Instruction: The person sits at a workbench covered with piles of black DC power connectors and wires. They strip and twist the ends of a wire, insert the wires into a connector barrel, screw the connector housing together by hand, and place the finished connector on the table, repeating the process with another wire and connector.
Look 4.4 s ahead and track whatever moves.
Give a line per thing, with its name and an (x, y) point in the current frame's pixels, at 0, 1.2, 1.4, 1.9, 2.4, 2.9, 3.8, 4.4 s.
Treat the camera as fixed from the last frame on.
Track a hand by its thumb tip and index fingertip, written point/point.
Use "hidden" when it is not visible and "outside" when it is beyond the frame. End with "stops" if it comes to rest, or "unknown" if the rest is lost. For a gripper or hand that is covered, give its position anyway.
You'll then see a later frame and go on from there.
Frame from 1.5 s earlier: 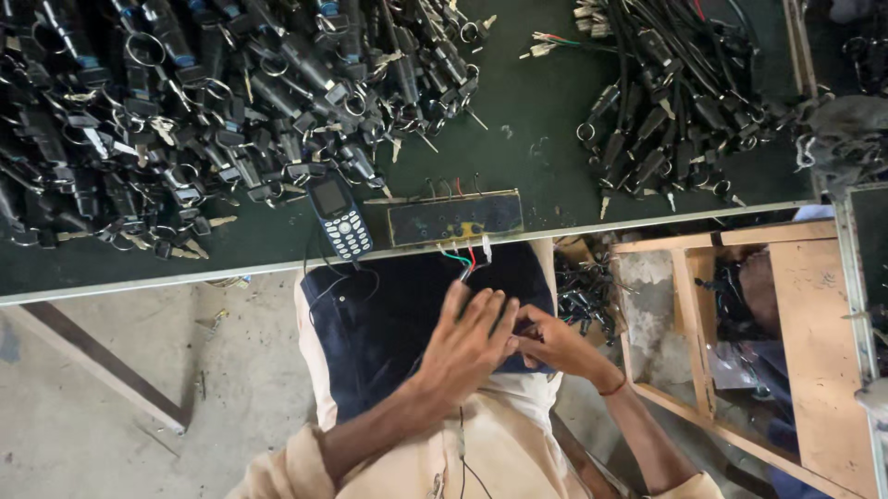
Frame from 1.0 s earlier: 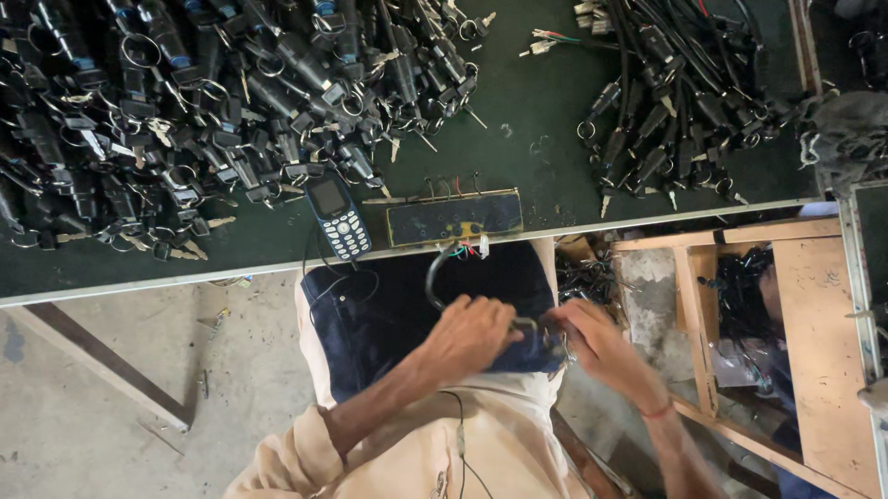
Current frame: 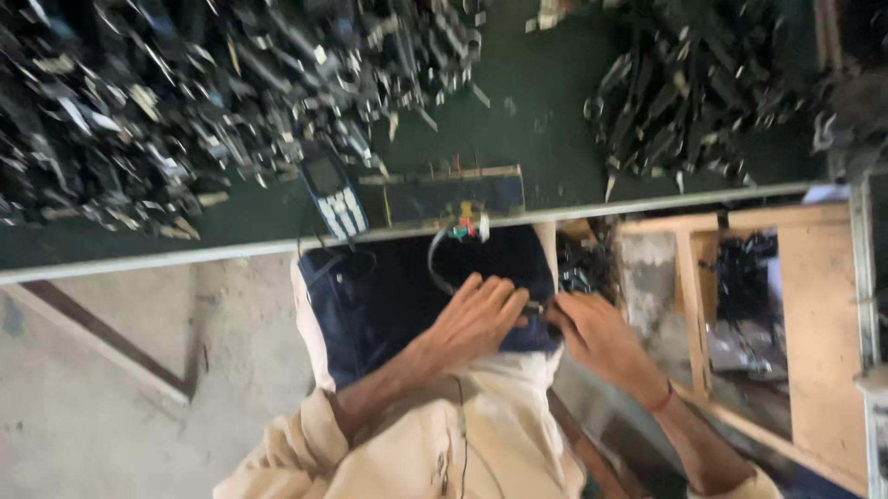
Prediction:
black ignition switch with cable: (529, 308) (557, 230) (555, 229) (558, 213) (578, 201) (562, 198) stops
black-headed keys on a ring: hidden (584, 235) (583, 234) (586, 219) (603, 208) (590, 204) stops
left hand: (524, 322)/(522, 299) (500, 160)/(507, 174) (494, 164)/(498, 171) (495, 151)/(498, 158) (505, 139)/(507, 151) (489, 135)/(491, 148) (487, 131)/(490, 143) (484, 135)/(485, 148)
right hand: (557, 319)/(556, 312) (588, 230)/(583, 237) (582, 228)/(585, 236) (588, 213)/(593, 223) (603, 204)/(603, 204) (590, 198)/(597, 207) stops

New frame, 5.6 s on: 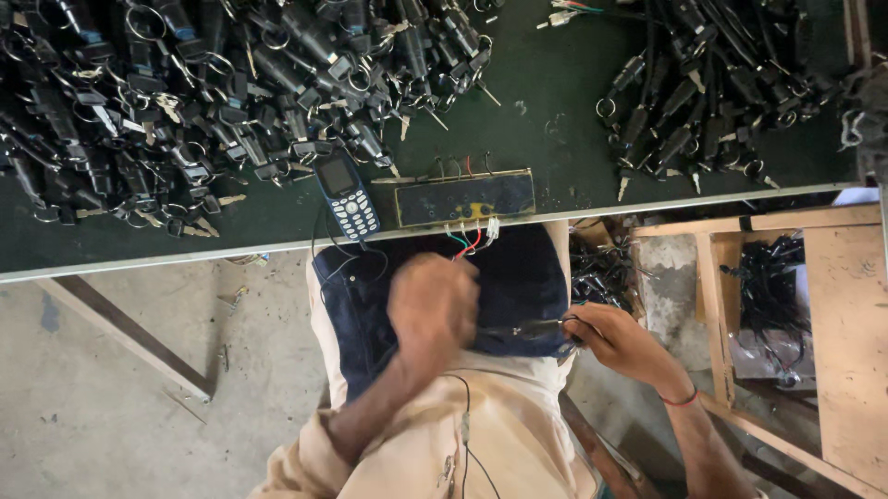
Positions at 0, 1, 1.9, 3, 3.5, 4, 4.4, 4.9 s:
black ignition switch with cable: (534, 330) (518, 317) (448, 308) hidden hidden hidden hidden hidden
black ignition switch with cable: hidden hidden hidden hidden hidden (473, 244) (463, 312) (446, 342)
black-headed keys on a ring: (570, 333) (547, 321) (522, 292) hidden hidden hidden hidden hidden
left hand: (479, 275)/(473, 265) (519, 335)/(508, 311) (461, 330)/(455, 294) (290, 66)/(328, 2) (435, 275)/(446, 236) (471, 154)/(480, 127) (441, 200)/(471, 207) (437, 257)/(467, 248)
right hand: (568, 326)/(571, 330) (555, 325)/(558, 315) (508, 296)/(522, 265) (766, 196)/(746, 192) (682, 21)/outside (481, 268)/(481, 258) (480, 325)/(477, 306) (476, 353)/(466, 331)

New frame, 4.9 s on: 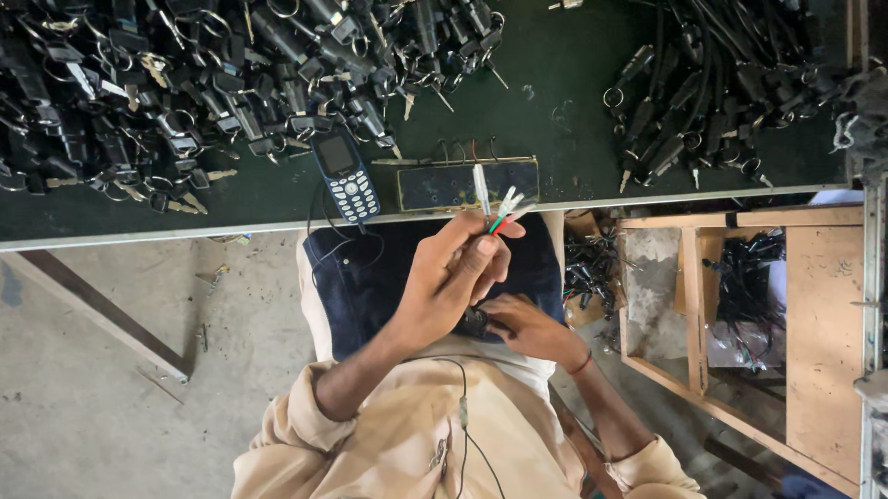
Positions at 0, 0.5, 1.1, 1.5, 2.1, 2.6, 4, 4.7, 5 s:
black ignition switch with cable: (473, 320) (510, 293) (489, 303) (451, 275) (478, 282) (479, 275) (519, 119) stops
black ignition switch with cable: hidden hidden hidden hidden hidden hidden (686, 161) (499, 280) (486, 298)
black-headed keys on a ring: hidden hidden hidden (634, 320) (566, 283) (590, 246) (482, 139) stops
left hand: (490, 240)/(516, 232) (511, 298)/(520, 242) (504, 304)/(496, 266) (469, 296)/(450, 249) (494, 293)/(452, 251) (505, 282)/(458, 246) (493, 226)/(498, 207) (509, 280)/(525, 271) (497, 298)/(492, 307)
right hand: (490, 332)/(481, 311) (504, 327)/(491, 331) (518, 317)/(520, 301) (652, 328)/(648, 287) (572, 253)/(593, 231) (593, 216)/(606, 202) (681, 148)/(704, 149) (488, 328)/(502, 286) (474, 309)/(481, 314)

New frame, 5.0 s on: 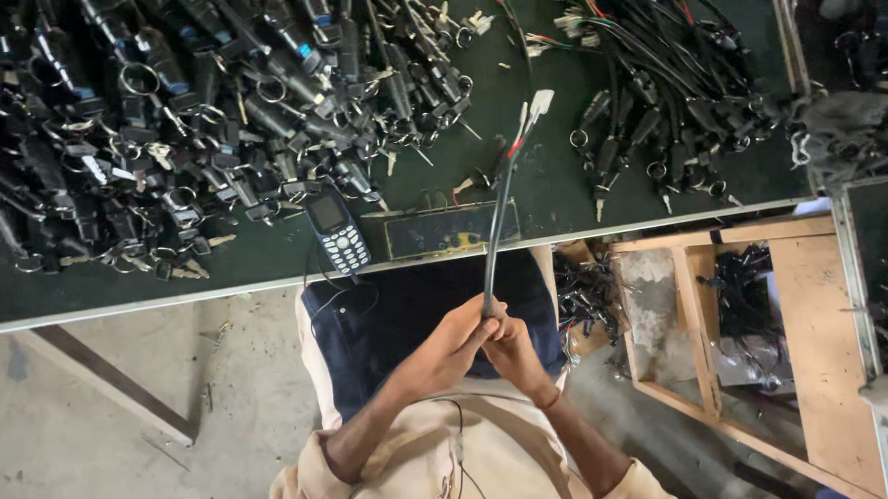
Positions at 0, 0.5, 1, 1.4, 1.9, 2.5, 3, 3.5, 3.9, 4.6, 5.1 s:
black ignition switch with cable: (488, 322) (475, 326) (448, 294) (444, 291) (437, 290) (453, 310) (457, 318) (449, 390) (441, 362) (492, 233) (477, 139)
black-headed keys on a ring: hidden hidden (564, 317) (528, 303) (528, 326) (501, 346) (501, 346) hidden hidden hidden (468, 172)
left hand: (497, 319)/(493, 328) (460, 307)/(479, 318) (414, 290)/(425, 272) (400, 279)/(418, 273) (390, 278)/(412, 272) (440, 310)/(437, 302) (470, 322)/(465, 313) (478, 395)/(462, 379) (465, 368)/(450, 365) (497, 265)/(481, 223) (456, 317)/(461, 310)
right hand: (479, 335)/(486, 339) (480, 343)/(480, 337) (568, 308)/(557, 291) (512, 314)/(526, 295) (504, 328)/(523, 324) (481, 333)/(482, 317) (487, 331)/(483, 337) (561, 320)/(508, 286) (676, 277)/(632, 235) (669, 267)/(590, 224) (688, 125)/(710, 100)

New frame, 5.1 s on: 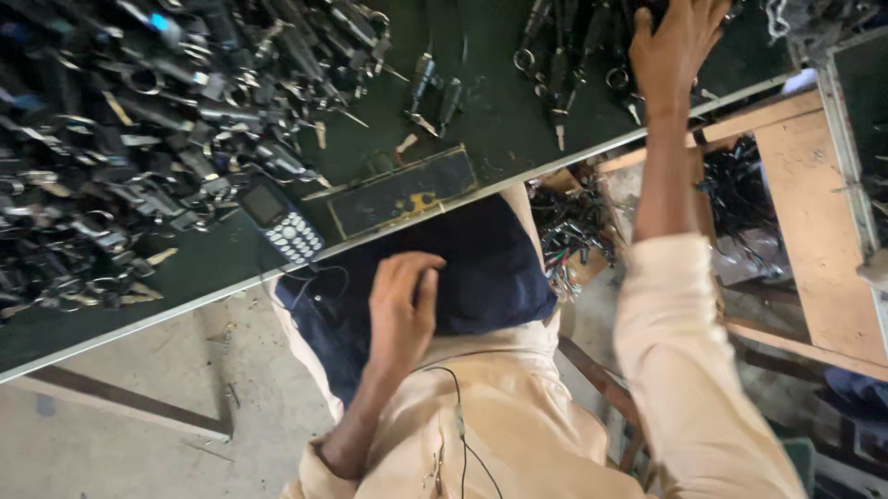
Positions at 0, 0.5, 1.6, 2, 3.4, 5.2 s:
black ignition switch with cable: hidden (661, 92) (475, 289) (479, 292) (423, 262) (368, 107)
left hand: (432, 270)/(435, 262) (466, 260)/(466, 223) (462, 251)/(452, 192) (472, 319)/(482, 277) (413, 295)/(391, 255) (467, 238)/(460, 193)
right hand: (649, 12)/outside (633, 102)/(667, 80) (466, 315)/(456, 293) (475, 324)/(454, 309) (494, 273)/(515, 265) (527, 247)/(519, 225)

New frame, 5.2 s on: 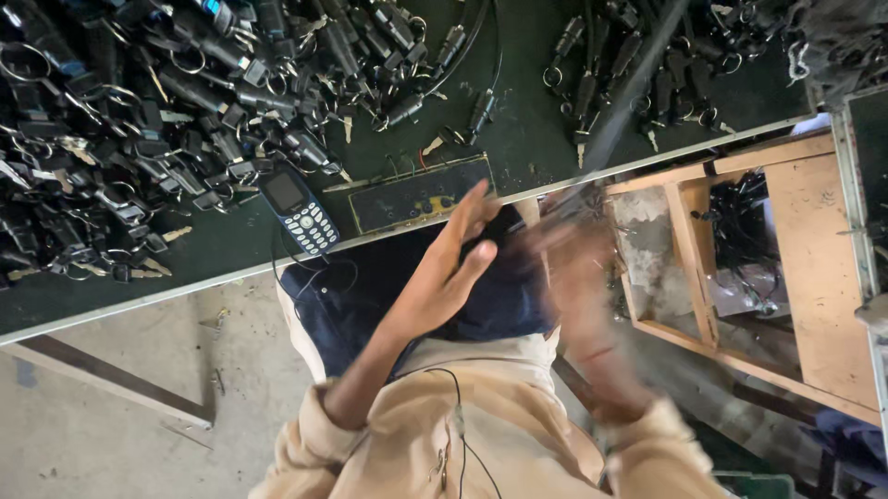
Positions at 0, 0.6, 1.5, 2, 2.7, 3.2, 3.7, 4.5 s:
black ignition switch with cable: (572, 205) (447, 316) (485, 304) (402, 259) (434, 254) (450, 285) (451, 213) (453, 95)
black-headed keys on a ring: hidden hidden hidden (561, 264) (552, 262) (489, 284) hidden hidden
left hand: (488, 245)/(485, 202) (417, 240)/(462, 214) (484, 322)/(488, 286) (386, 284)/(372, 234) (431, 280)/(409, 235) (448, 294)/(441, 265) (444, 142)/(413, 83) (476, 312)/(489, 295)
right hand: (539, 261)/(534, 238) (445, 322)/(441, 300) (484, 325)/(471, 291) (545, 270)/(541, 264) (546, 264)/(565, 251) (486, 283)/(480, 268) (519, 288)/(485, 282) (653, 61)/(678, 55)

